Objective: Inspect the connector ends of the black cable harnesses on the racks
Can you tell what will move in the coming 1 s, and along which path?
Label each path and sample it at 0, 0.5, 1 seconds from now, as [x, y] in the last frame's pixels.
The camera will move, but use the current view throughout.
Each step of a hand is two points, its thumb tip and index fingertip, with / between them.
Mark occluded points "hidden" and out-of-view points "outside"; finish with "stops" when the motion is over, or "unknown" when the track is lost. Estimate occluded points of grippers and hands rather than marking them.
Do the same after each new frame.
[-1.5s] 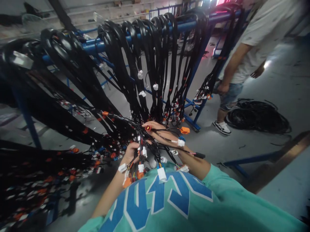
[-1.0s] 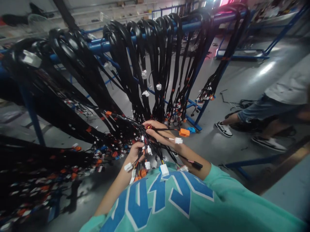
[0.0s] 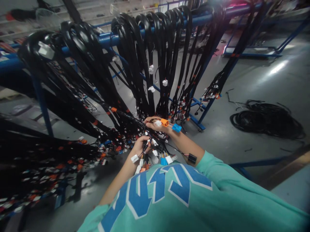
right hand: [147, 124]/[144, 125] [146, 123]/[143, 124] [149, 119]/[146, 117]

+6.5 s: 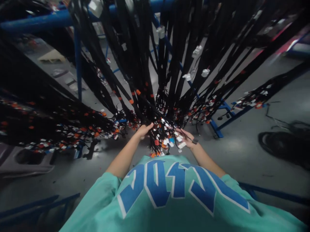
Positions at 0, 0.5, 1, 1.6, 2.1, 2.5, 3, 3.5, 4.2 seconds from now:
black cable harness with multicolored connectors: [159, 121] [161, 114] [173, 105] [177, 101] [176, 99] [175, 99] [173, 99] [182, 104] [178, 104]
left hand: [154, 124]/[154, 129] [163, 106]/[164, 112] [169, 96]/[172, 102] [171, 92]/[171, 99] [171, 90]/[172, 96] [170, 91]/[171, 94] [165, 91]/[171, 94] [190, 103]/[201, 109] [174, 114]/[180, 109]
right hand: [180, 130]/[177, 130] [189, 136]/[189, 135] unknown

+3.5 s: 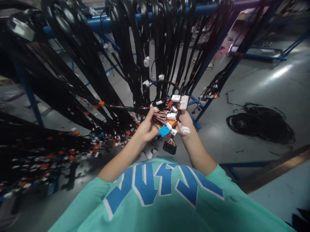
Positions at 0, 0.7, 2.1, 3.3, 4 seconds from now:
black cable harness with multicolored connectors: [145, 111] [140, 112] [137, 111] [136, 119] [132, 123]
left hand: [152, 108]/[161, 112] [139, 121]/[142, 116] [135, 107]/[142, 113] [139, 124]/[140, 123] [136, 126]/[138, 126]
right hand: [174, 103]/[164, 103] [188, 101]/[168, 106] [177, 157]/[157, 143] [151, 114]/[142, 112] [143, 120]/[136, 118]

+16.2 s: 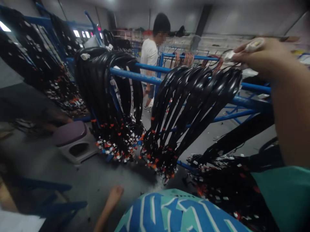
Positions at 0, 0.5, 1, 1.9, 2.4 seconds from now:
black cable harness with orange tape band: [152, 129] [152, 129] [135, 138] [154, 182] [174, 181]
short wires with white connectors: [241, 52] [254, 73] hidden hidden hidden
right hand: [233, 59]/[236, 55] [243, 81]/[250, 68] unknown

